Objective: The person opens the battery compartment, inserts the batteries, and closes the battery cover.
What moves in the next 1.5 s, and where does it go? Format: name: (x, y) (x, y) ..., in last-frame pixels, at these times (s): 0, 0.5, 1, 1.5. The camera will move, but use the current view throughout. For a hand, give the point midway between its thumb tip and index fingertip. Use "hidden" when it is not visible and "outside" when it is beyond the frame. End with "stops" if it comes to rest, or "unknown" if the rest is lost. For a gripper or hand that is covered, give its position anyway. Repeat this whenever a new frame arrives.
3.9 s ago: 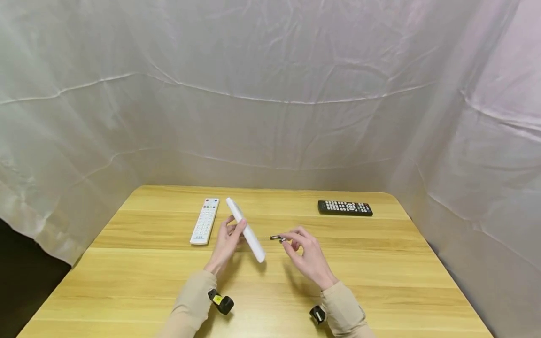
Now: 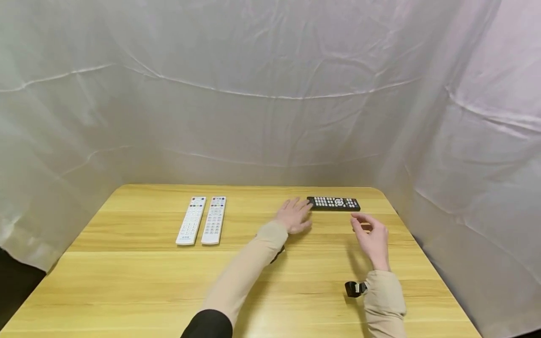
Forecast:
black remote control: (334, 204) (329, 203) (304, 205) (296, 206)
left hand: (313, 213) (317, 213) (302, 207) (288, 206)
right hand: (354, 217) (353, 217) (346, 218) (342, 223)

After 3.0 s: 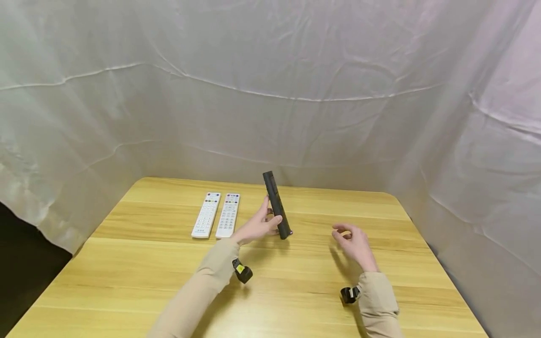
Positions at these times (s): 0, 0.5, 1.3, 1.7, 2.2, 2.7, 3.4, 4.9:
black remote control: (276, 205) (274, 218) (273, 229) (275, 231) (274, 233) stops
black battery cover: hidden (283, 238) (276, 249) (282, 251) (282, 252) (280, 251) (281, 253) (282, 247)
left hand: (277, 203) (275, 213) (269, 219) (270, 222) stops
right hand: (335, 230) (327, 230) (302, 237) (287, 239) (279, 240) (277, 242) (276, 241) (280, 244)

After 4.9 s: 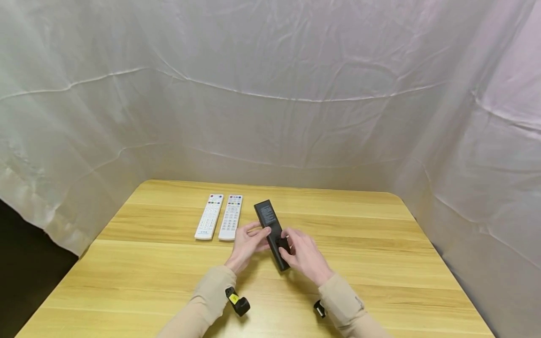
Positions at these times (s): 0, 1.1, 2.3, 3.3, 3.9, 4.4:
black remote control: (273, 235) (264, 235) (259, 237) stops
black battery cover: (284, 248) (311, 244) (334, 242) stops
left hand: (270, 226) (258, 226) (252, 228) stops
right hand: (282, 245) (311, 238) (334, 234) (333, 234) (291, 241) (288, 240)

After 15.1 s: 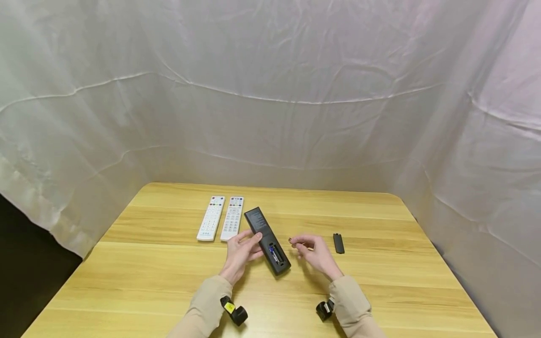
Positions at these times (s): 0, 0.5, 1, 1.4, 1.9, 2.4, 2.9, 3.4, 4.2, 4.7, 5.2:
blue and silver battery: (292, 241) (292, 241) (286, 247) (284, 253) (281, 255) (282, 256) (283, 258) stops
right hand: (295, 244) (295, 243) (293, 248) (289, 256) (285, 262) (286, 265) (289, 265) (290, 266) (291, 268) (323, 241) (335, 234)

